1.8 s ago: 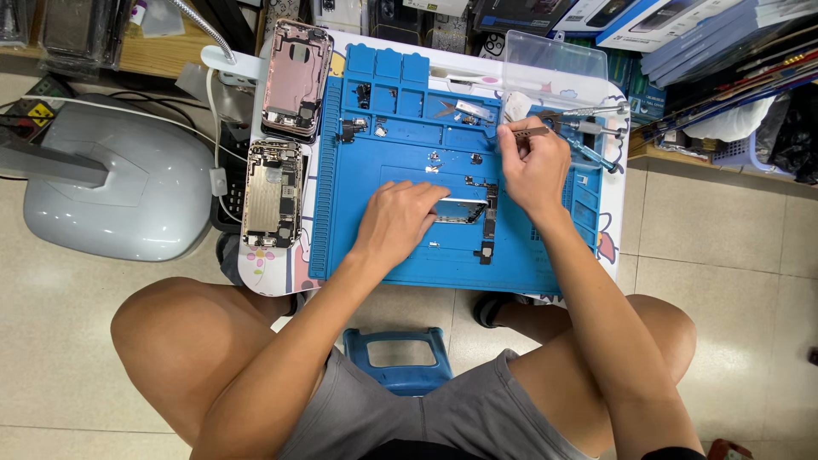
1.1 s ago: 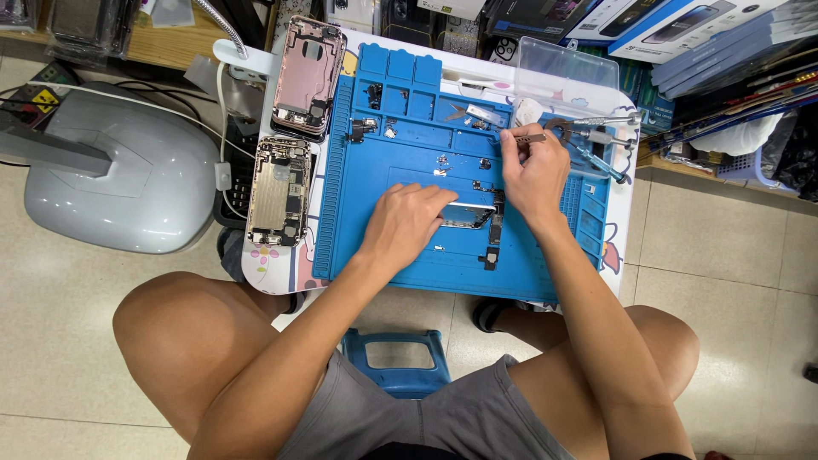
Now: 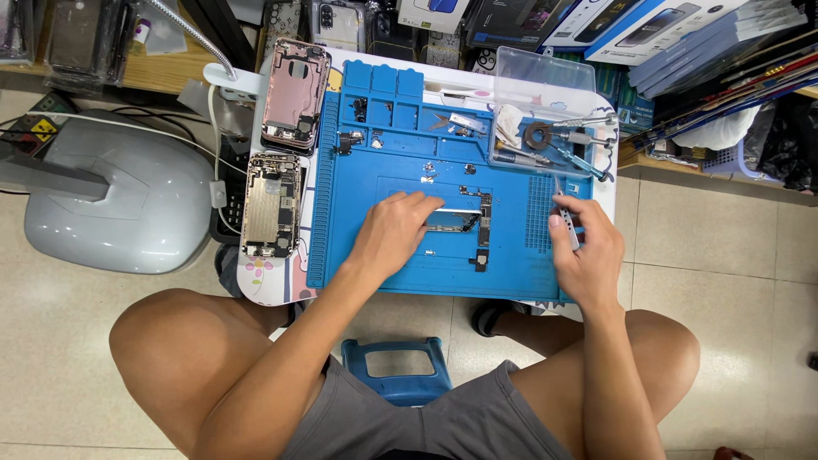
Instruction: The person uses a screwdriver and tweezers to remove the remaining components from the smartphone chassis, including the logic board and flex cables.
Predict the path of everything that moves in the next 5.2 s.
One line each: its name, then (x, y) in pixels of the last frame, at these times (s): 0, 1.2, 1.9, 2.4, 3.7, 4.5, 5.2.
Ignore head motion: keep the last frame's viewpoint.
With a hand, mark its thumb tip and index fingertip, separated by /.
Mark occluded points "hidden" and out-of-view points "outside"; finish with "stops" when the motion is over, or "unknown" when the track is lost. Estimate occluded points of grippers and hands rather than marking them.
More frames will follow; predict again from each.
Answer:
silver smartphone chassis: (449, 218) (449, 219) (447, 222) (449, 223) (440, 222) (436, 222) (424, 220)
metal tweezers: (565, 217) (548, 226) stops
blue screwdriver: (578, 162) (578, 162) (605, 155) (488, 221) (463, 216) (440, 204) (446, 206)
left hand: (420, 227)/(439, 206) (422, 225)/(439, 205) (398, 223)/(440, 205) (423, 227)/(436, 214) (425, 226)/(436, 211) (422, 226)/(435, 207) (403, 227)/(418, 208)
right hand: (556, 212)/(554, 198) (603, 170)/(607, 159) (623, 164)/(620, 158) (490, 215)/(490, 214) (452, 211)/(458, 214) (449, 194)/(444, 191) (444, 202)/(441, 196)

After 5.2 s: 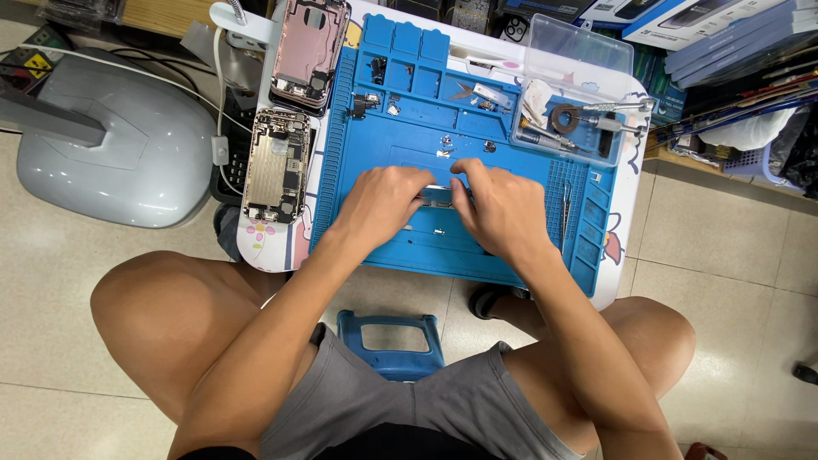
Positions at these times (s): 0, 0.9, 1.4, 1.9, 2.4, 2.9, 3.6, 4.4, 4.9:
left hand: (414, 200)/(432, 182) (417, 193)/(436, 183) (427, 198)/(435, 181) stops

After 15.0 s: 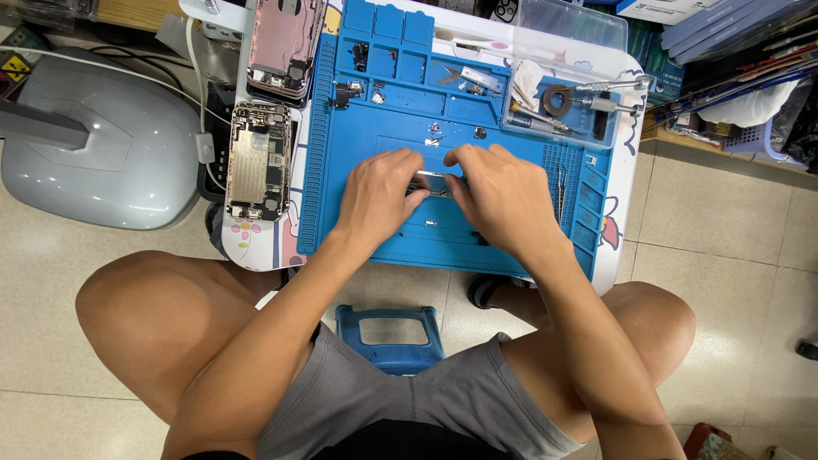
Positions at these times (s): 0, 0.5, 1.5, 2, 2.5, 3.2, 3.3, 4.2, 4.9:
silver smartphone chassis: (431, 184) (451, 188) (449, 185) (449, 186) (449, 186) (447, 185) (446, 186) (436, 184) (431, 183)
blue screwdriver: hidden (576, 131) (603, 124) (601, 133) stops
gray and silver screwdriver: (603, 105) (603, 105) (603, 105) (607, 103) (632, 98) (510, 185) (490, 191) (468, 180) (468, 177)
right hand: (455, 175)/(452, 164) (579, 133)/(581, 121) (608, 131)/(609, 119) (627, 108)/(634, 98) (665, 94)/(665, 90) (531, 172)/(529, 178) (497, 178)/(499, 184) (457, 173)/(469, 177) (454, 175)/(464, 177)

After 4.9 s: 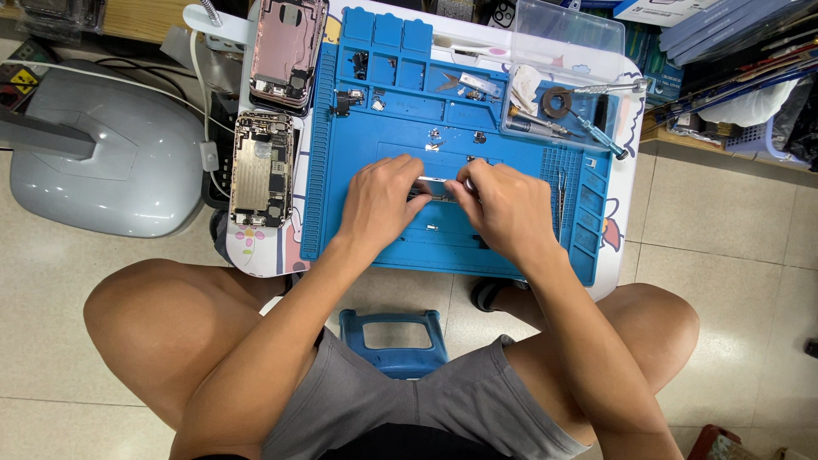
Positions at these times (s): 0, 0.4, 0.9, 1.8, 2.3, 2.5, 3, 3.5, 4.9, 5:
right hand: (455, 181)/(465, 183) (462, 180)/(455, 172) stops

